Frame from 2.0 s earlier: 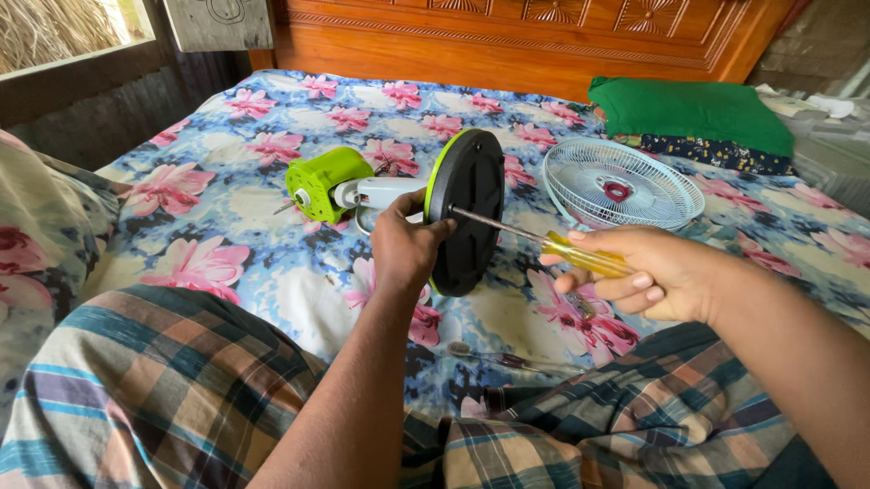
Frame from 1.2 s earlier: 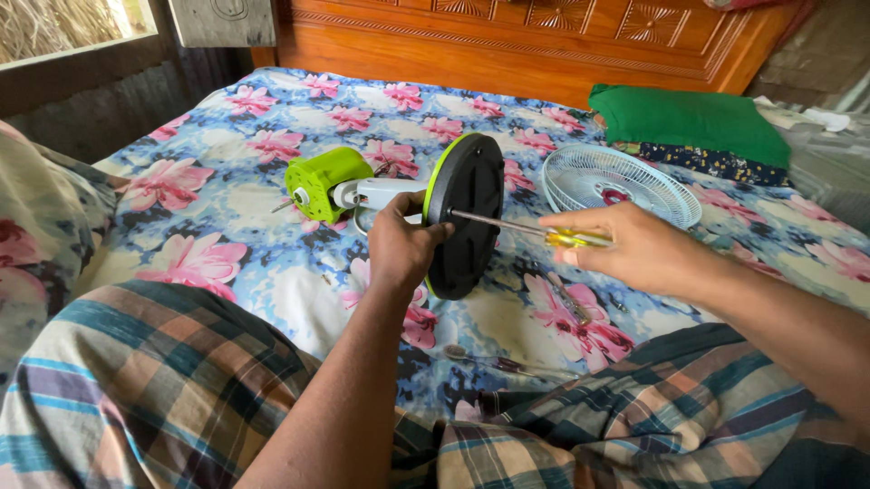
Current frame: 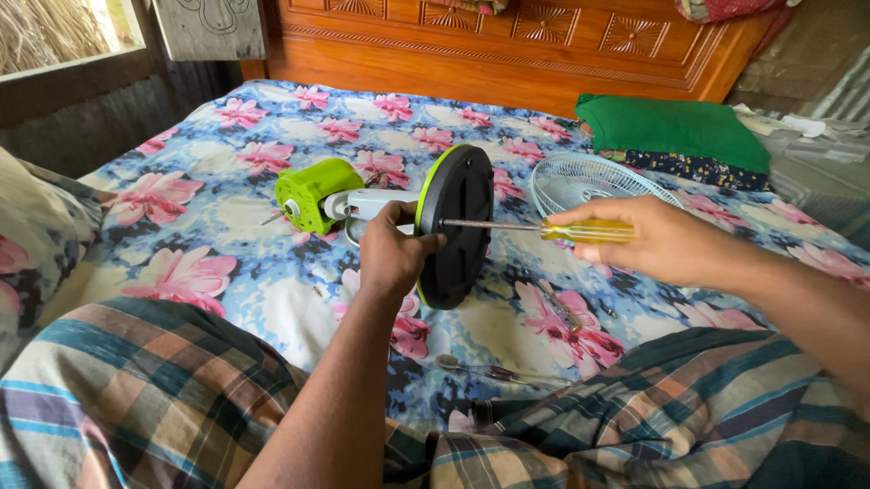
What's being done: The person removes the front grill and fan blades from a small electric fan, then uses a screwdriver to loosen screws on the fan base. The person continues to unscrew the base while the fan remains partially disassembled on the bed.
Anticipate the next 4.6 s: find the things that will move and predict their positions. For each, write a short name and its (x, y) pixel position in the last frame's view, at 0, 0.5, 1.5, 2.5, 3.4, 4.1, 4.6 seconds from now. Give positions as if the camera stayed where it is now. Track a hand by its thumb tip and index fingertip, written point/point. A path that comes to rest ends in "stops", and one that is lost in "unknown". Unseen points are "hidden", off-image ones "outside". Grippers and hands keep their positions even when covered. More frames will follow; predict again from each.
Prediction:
yellow-handled screwdriver: (544, 230) (544, 247) (544, 247) (544, 229) (547, 233) (549, 226) (548, 237)
left hand: (443, 240)/(421, 213) (443, 242)/(422, 216) (443, 238)/(420, 212) (440, 239)/(415, 212) (444, 240)/(418, 215) (444, 239)/(420, 214) (437, 222)/(402, 210)
right hand: (588, 247)/(560, 220) (567, 252)/(554, 250) (591, 232)/(552, 255) (596, 240)/(576, 228) (604, 230)/(579, 236) (609, 245)/(592, 221) (587, 256)/(570, 231)

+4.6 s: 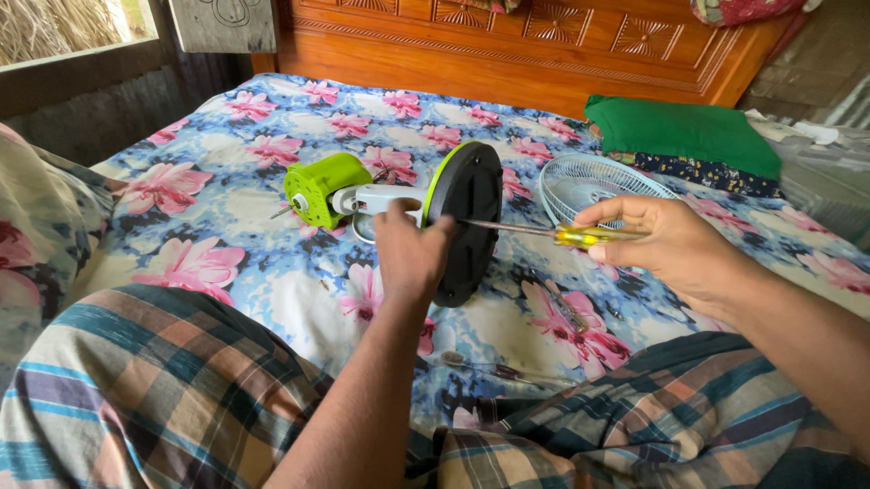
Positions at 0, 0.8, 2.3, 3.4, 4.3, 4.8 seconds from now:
yellow-handled screwdriver: (557, 235) (557, 247) (582, 250) (584, 270) (536, 310) (528, 307)
left hand: (445, 218)/(411, 206) (470, 218)/(483, 214) (458, 210)/(478, 218) (454, 238)/(421, 244) (451, 258)/(430, 258) (442, 289)/(431, 262)
right hand: (596, 255)/(579, 230) (614, 233)/(583, 251) (638, 274)/(634, 251) (606, 297)/(587, 297) (565, 321)/(554, 332) (561, 326)/(544, 313)

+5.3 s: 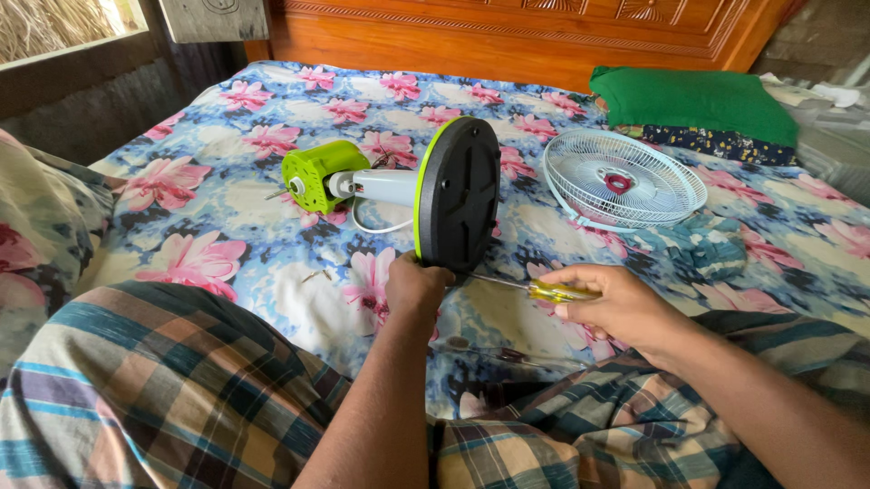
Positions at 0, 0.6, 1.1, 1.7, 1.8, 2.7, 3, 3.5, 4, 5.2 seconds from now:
green table fan body with round black base: (417, 190) (421, 189) (406, 190) (405, 188) (403, 190) (406, 189) (401, 187) (402, 183) (409, 181) (394, 187)
yellow-handled screwdriver: (530, 288) (533, 291) (520, 295) (520, 296) (517, 297) (517, 295) (509, 304) (509, 297) (514, 292) (503, 291)
left hand: (450, 277)/(433, 262) (453, 264)/(431, 265) (464, 272)/(444, 267) (456, 275)/(430, 261) (461, 270)/(436, 266) (454, 267)/(429, 254) (454, 270)/(428, 260) (449, 269)/(424, 252) (450, 264)/(431, 251) (435, 265)/(420, 255)
right hand: (564, 313)/(548, 290) (551, 314)/(536, 284) (535, 309)/(521, 291) (566, 313)/(547, 306) (547, 321)/(535, 296) (565, 283)/(557, 305) (532, 328)/(531, 305) (537, 317)/(530, 297) (550, 297)/(532, 294) (532, 316)/(516, 282)

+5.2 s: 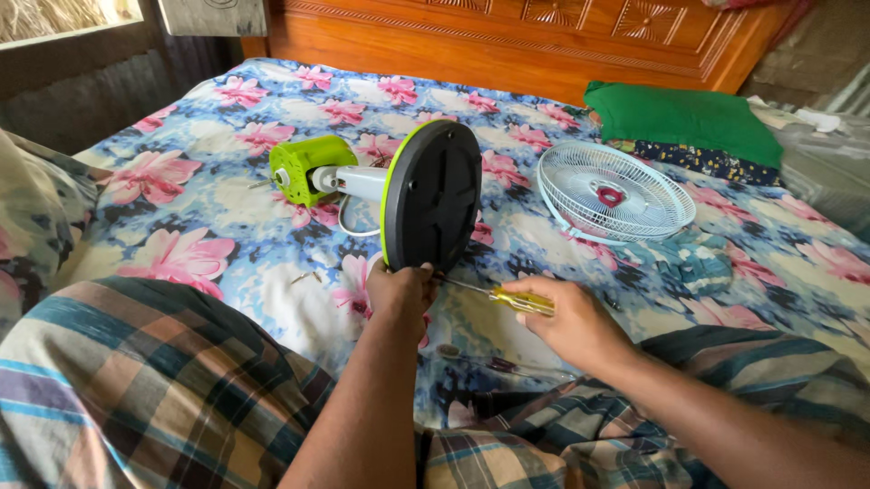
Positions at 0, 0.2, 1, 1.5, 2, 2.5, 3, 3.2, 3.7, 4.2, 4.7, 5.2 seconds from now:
green table fan body with round black base: (390, 186) (393, 184) (389, 184) (386, 184) (384, 185) (384, 184) (383, 182) (383, 182) (386, 185) (391, 178) (397, 183) (376, 200)
yellow-handled screwdriver: (495, 293) (499, 291) (495, 295) (487, 302) (486, 298) (490, 293) (489, 287) (486, 302) (524, 302) (515, 316) stops
left hand: (428, 265)/(413, 255) (429, 264)/(416, 252) (423, 274)/(413, 253) (426, 271)/(405, 250) (423, 264)/(406, 250) (421, 267)/(406, 251) (419, 267)/(401, 250) (421, 267)/(407, 249) (376, 268)/(374, 264) (397, 215)/(377, 214) (443, 113)/(402, 90) (439, 152)/(403, 142)
right hand: (522, 319)/(508, 285) (546, 274)/(523, 288) (520, 315)/(508, 290) (517, 301)/(507, 305) (511, 299)/(494, 293) (527, 272)/(502, 291) (529, 267)/(500, 289) (501, 318)/(491, 299) (545, 331)/(536, 314) (539, 307)/(542, 290) (540, 282)/(552, 293) (522, 206)/(518, 211)

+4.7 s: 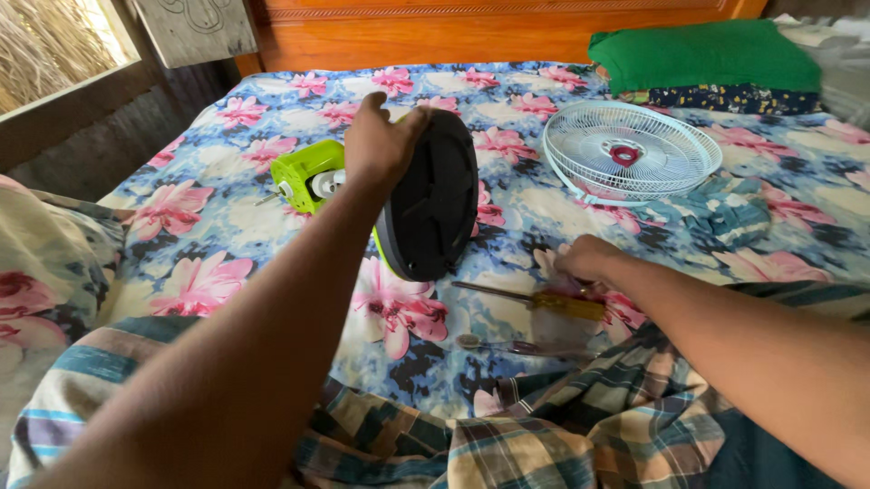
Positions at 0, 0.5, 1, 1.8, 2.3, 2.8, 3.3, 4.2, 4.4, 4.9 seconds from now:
green table fan body with round black base: (389, 190) (368, 211) (357, 222) (352, 222) (344, 222) (343, 226) (340, 228) (338, 227) (334, 232) (341, 229)
slim clear-handled screwdriver: hidden (521, 190) (497, 191) (490, 181) (483, 174) (473, 188) (453, 185) (460, 176) (462, 193) (467, 196)
left hand: (422, 111)/(379, 95) (422, 153)/(387, 148) (410, 175)/(380, 160) (395, 177)/(372, 165) (396, 164)/(377, 135) (393, 162)/(384, 153) (390, 160)/(383, 156) (390, 159)/(375, 157) (398, 163)/(377, 155) (412, 191)/(421, 174)
right hand: (557, 265)/(572, 275) (518, 194)/(516, 200) (499, 193)/(494, 195) (481, 165)/(492, 182) (475, 161)/(478, 169) (463, 178)/(449, 196) (448, 182)/(442, 190) (449, 185)/(446, 175) (439, 186)/(432, 204) (440, 183)/(435, 195)

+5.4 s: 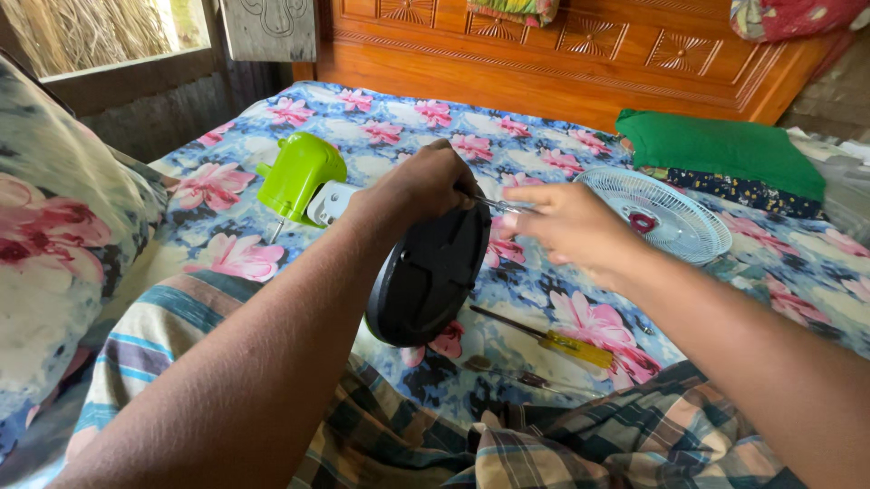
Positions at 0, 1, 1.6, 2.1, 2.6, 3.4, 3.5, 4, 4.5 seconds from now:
green table fan body with round black base: (389, 232) (396, 230) (394, 232) (393, 233) (396, 232) (424, 205) (424, 205) (424, 205) (441, 211)
slim clear-handled screwdriver: (519, 209) (513, 213) (516, 215) (529, 220) (539, 225) (524, 303) (526, 302) (531, 299) (521, 304)
left hand: (468, 210)/(478, 195) (468, 210)/(482, 164) (466, 211)/(481, 164) (466, 210)/(479, 178) (471, 204)/(472, 194) (374, 215)/(370, 224) (366, 228)/(365, 232) (381, 181)/(375, 192) (492, 190)/(463, 150)
right hand: (529, 212)/(518, 207) (514, 223)/(526, 238) (518, 229)/(528, 222) (527, 233)/(537, 220) (537, 242)/(547, 237) (520, 309)/(527, 313) (522, 307)/(529, 311) (527, 302)/(533, 307) (518, 303)/(522, 310)

